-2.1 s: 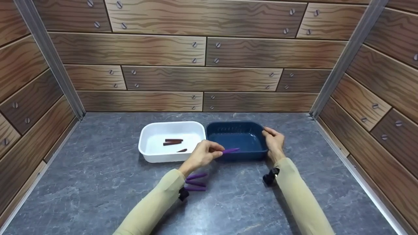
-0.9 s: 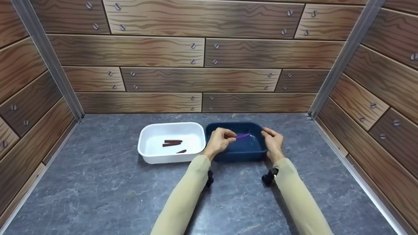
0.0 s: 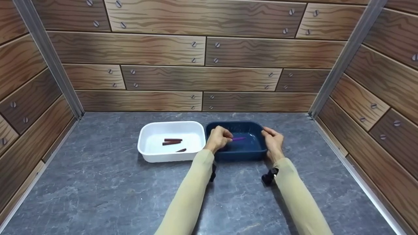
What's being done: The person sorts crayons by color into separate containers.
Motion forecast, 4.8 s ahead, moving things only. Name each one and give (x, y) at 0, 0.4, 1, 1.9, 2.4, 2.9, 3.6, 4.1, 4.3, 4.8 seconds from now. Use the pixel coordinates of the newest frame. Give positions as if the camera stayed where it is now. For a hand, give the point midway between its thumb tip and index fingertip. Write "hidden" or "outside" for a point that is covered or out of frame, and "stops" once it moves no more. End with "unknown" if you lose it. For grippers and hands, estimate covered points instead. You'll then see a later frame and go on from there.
purple crayon: (238, 138) (238, 139) (236, 150) stops
left hand: (238, 141) (238, 142) (236, 139) (240, 133) (236, 134) (223, 148) (205, 166) (198, 175) (198, 177) (198, 179)

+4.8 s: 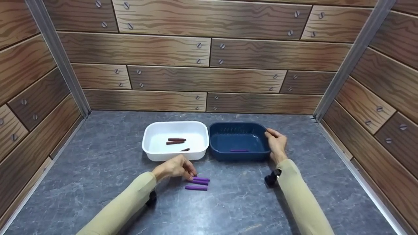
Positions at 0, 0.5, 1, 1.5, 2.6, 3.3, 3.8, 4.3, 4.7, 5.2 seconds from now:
purple crayon: (200, 179) (200, 175) (208, 166) (220, 150) (237, 139) (241, 135) (242, 137) (241, 138) (238, 144) (238, 144)
left hand: (200, 179) (200, 175) (207, 168) (219, 153) (236, 143) (241, 138) (241, 139) (241, 140) (241, 139) (244, 137)

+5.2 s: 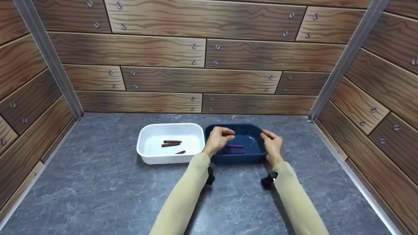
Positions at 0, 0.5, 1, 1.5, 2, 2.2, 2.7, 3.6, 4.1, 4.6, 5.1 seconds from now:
purple crayon: (194, 186) (194, 186) (194, 186) (194, 186) (194, 186) (194, 186) (194, 186) (194, 186) (194, 186) (196, 181) (198, 172)
left hand: (240, 138) (235, 137) (226, 145) (216, 155) (207, 162) (201, 166) (196, 175) (195, 183) (195, 184) (197, 181) (198, 173)

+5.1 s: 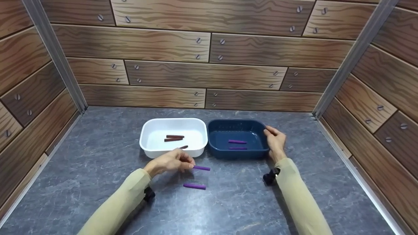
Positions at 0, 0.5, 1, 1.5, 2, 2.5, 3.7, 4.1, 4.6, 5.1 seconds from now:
purple crayon: (201, 168) (209, 157) (220, 141) (230, 134) (239, 129) (240, 129) (239, 131) (236, 139) stops
left hand: (200, 169) (208, 159) (219, 146) (228, 138) (237, 134) (239, 133) (239, 135) (239, 135) (243, 133) (242, 136)

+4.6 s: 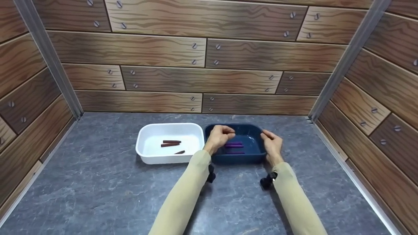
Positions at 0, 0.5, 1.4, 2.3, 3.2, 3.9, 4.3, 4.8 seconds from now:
purple crayon: (193, 192) (193, 192) (193, 192) (193, 192) (192, 192) (194, 192) (195, 187) (202, 174)
left hand: (239, 137) (239, 141) (221, 158) (197, 184) (194, 193) (196, 190) (196, 187) (202, 175)

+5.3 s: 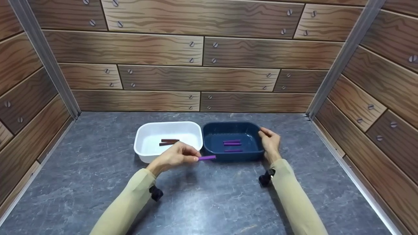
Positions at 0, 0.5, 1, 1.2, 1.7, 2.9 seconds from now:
purple crayon: (206, 158) (214, 144) (229, 137) (233, 136) (238, 138) (236, 143)
left hand: (206, 161) (214, 149) (228, 143) (232, 141) (237, 142) (236, 144)

